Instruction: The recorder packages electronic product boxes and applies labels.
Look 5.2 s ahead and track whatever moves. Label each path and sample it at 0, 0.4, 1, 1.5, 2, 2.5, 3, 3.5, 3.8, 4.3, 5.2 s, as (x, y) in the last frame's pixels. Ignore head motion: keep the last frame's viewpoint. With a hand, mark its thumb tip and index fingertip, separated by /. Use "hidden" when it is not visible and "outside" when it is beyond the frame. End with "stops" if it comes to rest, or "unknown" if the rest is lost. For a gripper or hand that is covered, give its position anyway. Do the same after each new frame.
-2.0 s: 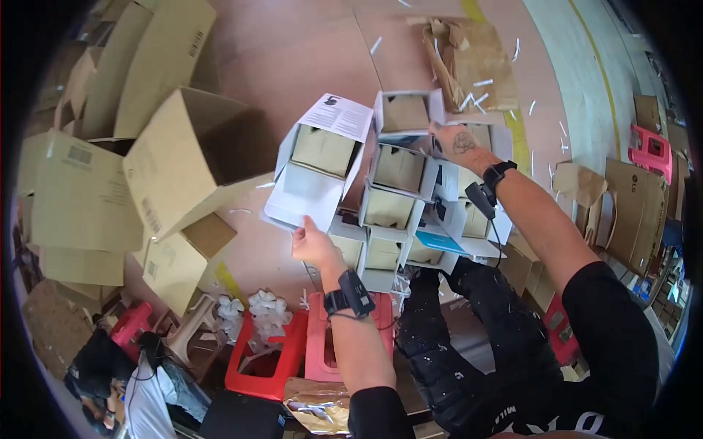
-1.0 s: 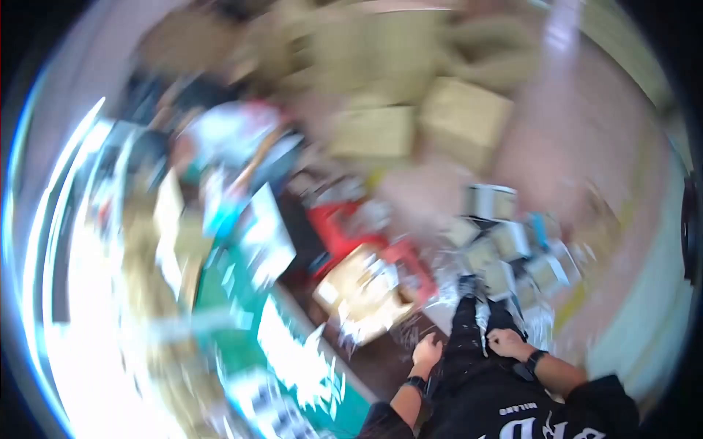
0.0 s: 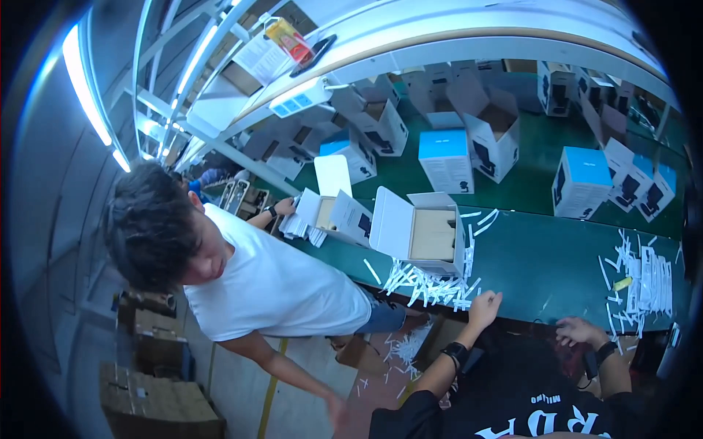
open white microphone box: (433, 235) (433, 235) (433, 235) (433, 235) (434, 237) (419, 242) (420, 238) (481, 234) (529, 258) stops
pile of white paper strips: (428, 286) (428, 286) (428, 286) (428, 286) (428, 286) (428, 286) (428, 286) (428, 286) (428, 286) (428, 286) (405, 248)
stack of white label sheets: (652, 282) (652, 282) (652, 282) (652, 282) (652, 282) (652, 282) (652, 282) (652, 282) (652, 282) (618, 279) hidden
left hand: (501, 295)/(493, 305) (478, 286)/(481, 294) (506, 301)/(502, 301) (467, 380)/(465, 378) (445, 345)/(444, 343) (407, 261)/(393, 259) (397, 262)/(396, 259) (441, 254)/(440, 248) (489, 267)/(491, 263) (497, 283)/(500, 281) (399, 262)/(380, 261)
right hand: (561, 332)/(560, 329) (568, 312)/(569, 314) (550, 271)/(551, 273) (457, 236)/(448, 227) (475, 272)/(464, 261) (532, 281)/(533, 268) (607, 301)/(619, 294) (612, 298)/(622, 290) (616, 298)/(621, 293) (633, 284)/(635, 285) (408, 249)/(403, 233)

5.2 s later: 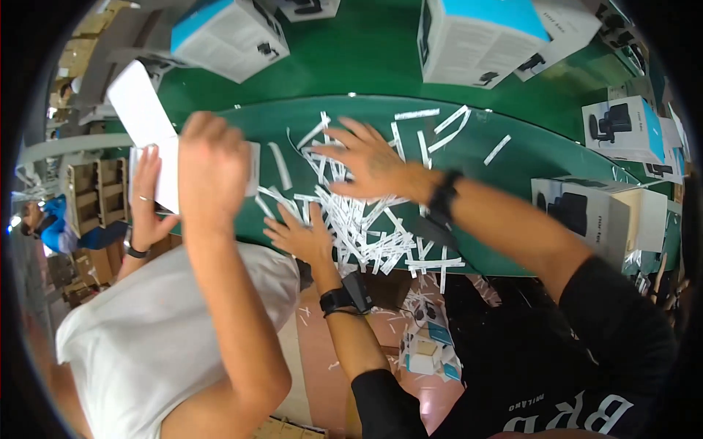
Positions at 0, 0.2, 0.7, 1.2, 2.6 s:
pile of white paper strips: (357, 214) (372, 204) (477, 235) (529, 271) (396, 289)
left hand: (310, 205)/(273, 211) (376, 198)/(334, 185) (487, 253)/(461, 233) (523, 295)/(515, 279) (384, 297)/(400, 279)
right hand: (334, 185)/(316, 150) (330, 175)/(307, 151) (455, 235)/(440, 228) (515, 280)/(505, 272) (421, 311)/(402, 306)

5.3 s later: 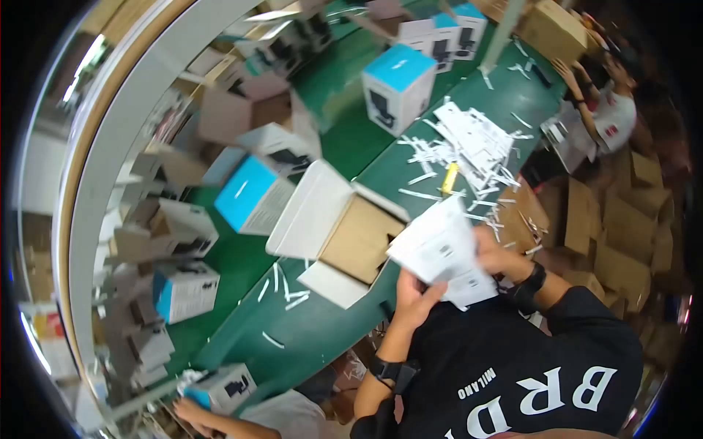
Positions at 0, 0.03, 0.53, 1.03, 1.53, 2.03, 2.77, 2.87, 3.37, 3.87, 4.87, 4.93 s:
open white microphone box: (357, 239) (357, 239) (357, 239) (357, 239) (328, 284) (262, 339) (203, 338) stops
open white microphone box: (411, 38) (411, 38) (411, 38) (411, 38) (406, 33) (389, 23) (355, 271) (367, 268) (306, 326) (266, 311) stops
open white microphone box: (277, 130) (277, 130) (277, 130) (277, 130) (277, 130) (277, 130) (277, 130) (277, 130) (332, 123) (333, 295) (339, 301) (341, 307)
white microphone box with blue lid: hidden hidden hidden hidden hidden hidden (226, 84) (226, 84) (226, 84) (226, 84) (415, 34) (396, 91)
stack of white label sheets: (442, 250) (443, 252) (481, 170) (477, 139) stops
left hand: (431, 269)/(424, 254) (438, 260)/(431, 244) (460, 224)/(456, 215) (357, 313)/(350, 306) (302, 346)/(312, 342) (253, 383)/(260, 380) (396, 317)/(379, 310) (405, 334)/(392, 324) (357, 319)/(331, 331) unknown
right hand: (465, 250)/(453, 234) (455, 266)/(441, 247) (477, 183)/(482, 161) (468, 69)/(471, 50) (417, 13)/(417, 2) (389, 3)/outside (398, 342)/(394, 337) (405, 282)/(409, 274) (343, 118)/(352, 109) (399, 294)/(398, 289) (385, 126)/(388, 121) (397, 179)/(395, 175)

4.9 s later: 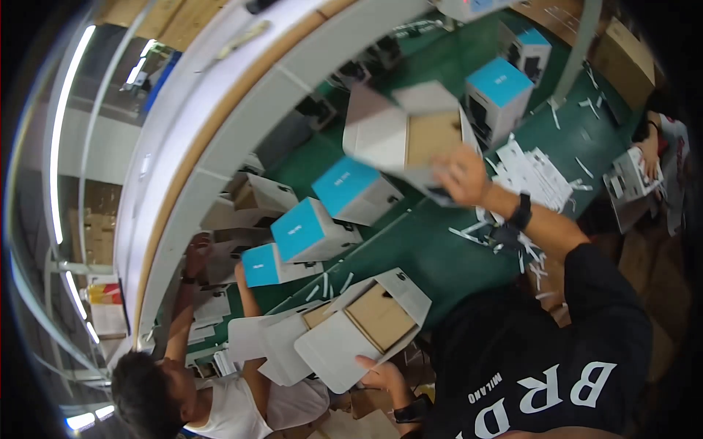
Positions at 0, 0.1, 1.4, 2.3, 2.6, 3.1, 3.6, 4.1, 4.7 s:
white microphone box with blue lid: (431, 143) (416, 191) (478, 215) (471, 243) (487, 244) (486, 241) (486, 241) (482, 239) (480, 238)
white label sheet: hidden hidden (556, 201) (514, 208) (533, 199) stops
yellow utility knife: (493, 231) (493, 231) (493, 231) (493, 231) (493, 231) (497, 219) (501, 205) (506, 189) (485, 218)
left hand: (356, 361)/(361, 356) (354, 362)/(361, 359) (454, 272)/(440, 263) (441, 298)/(432, 288) (463, 284)/(426, 262) (483, 277)/(461, 249) (484, 276)/(457, 249) stops
right hand: (427, 181)/(430, 176) (434, 230)/(433, 226) (549, 219)/(543, 200) (520, 217)/(519, 183) (469, 270)/(463, 224) (490, 234)/(485, 225) (497, 244)/(496, 236) (516, 192)/(517, 193) (494, 226)/(485, 216)

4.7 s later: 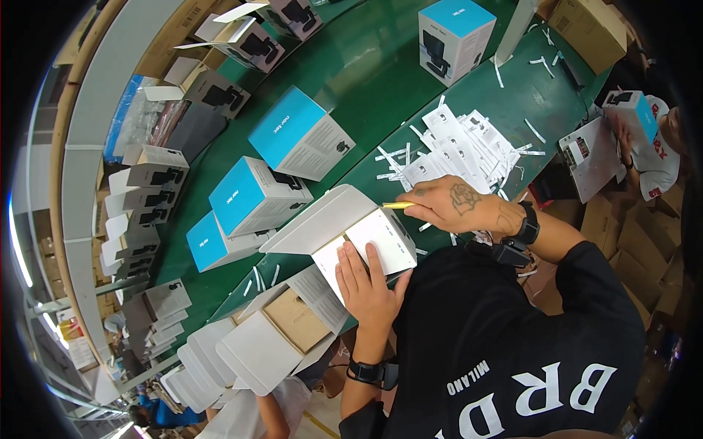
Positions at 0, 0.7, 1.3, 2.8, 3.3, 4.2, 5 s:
white microphone box with blue lid: (365, 252) (362, 253) (359, 259) (370, 236) (359, 242) (365, 240) (370, 241)
yellow utility knife: (400, 204) (397, 211) (391, 215) hidden (350, 244) (347, 249) (444, 173)
left hand: (409, 268)/(369, 244) (408, 266)/(367, 243) (407, 269)/(365, 247) (417, 248)/(381, 231) (398, 269)/(388, 259) (396, 278)/(393, 268) (405, 284)/(396, 264)
right hand: (411, 215)/(400, 202) (405, 212)/(393, 206) (395, 226)/(381, 214) (444, 136)/(446, 136) (350, 254)/(348, 244) (344, 259)/(334, 248) (404, 192)/(401, 186)

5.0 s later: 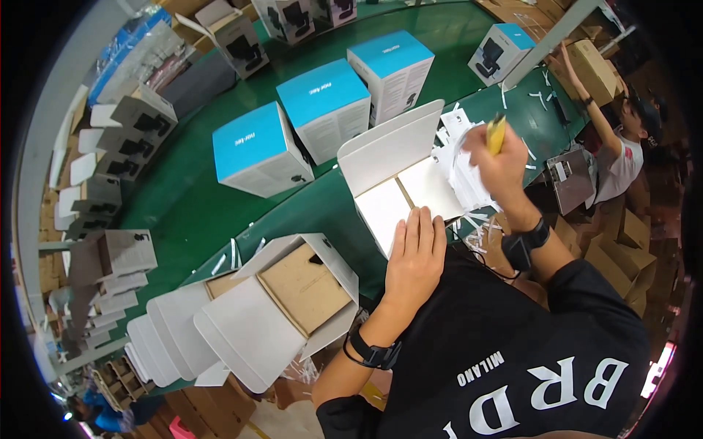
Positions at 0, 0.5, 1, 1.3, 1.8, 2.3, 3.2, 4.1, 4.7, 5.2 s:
white microphone box with blue lid: (406, 200) (419, 209) (412, 213) (412, 218) (414, 217) (410, 218) (401, 213) (409, 208) (411, 220) (407, 214)
yellow utility knife: (495, 136) (475, 196) (490, 211) (478, 224) (470, 218) (474, 216) (454, 206) (451, 176) stops
left hand: (437, 249)/(434, 223) (460, 257)/(443, 228) (442, 227)/(439, 207) (440, 237)/(439, 214) (443, 235)/(445, 213) (444, 234)/(443, 212) (363, 264)/(337, 249) (437, 240)/(428, 211) (437, 259)/(427, 233) (403, 259)/(398, 233)
right hand: (461, 147)/(459, 141) (465, 203)/(460, 185) (498, 219)/(490, 206) (490, 228)/(480, 214) (484, 226)/(475, 208) (480, 220)/(480, 207) (449, 227)/(447, 182) (446, 130)/(435, 120) (448, 239)/(423, 201) (439, 242)/(422, 208)

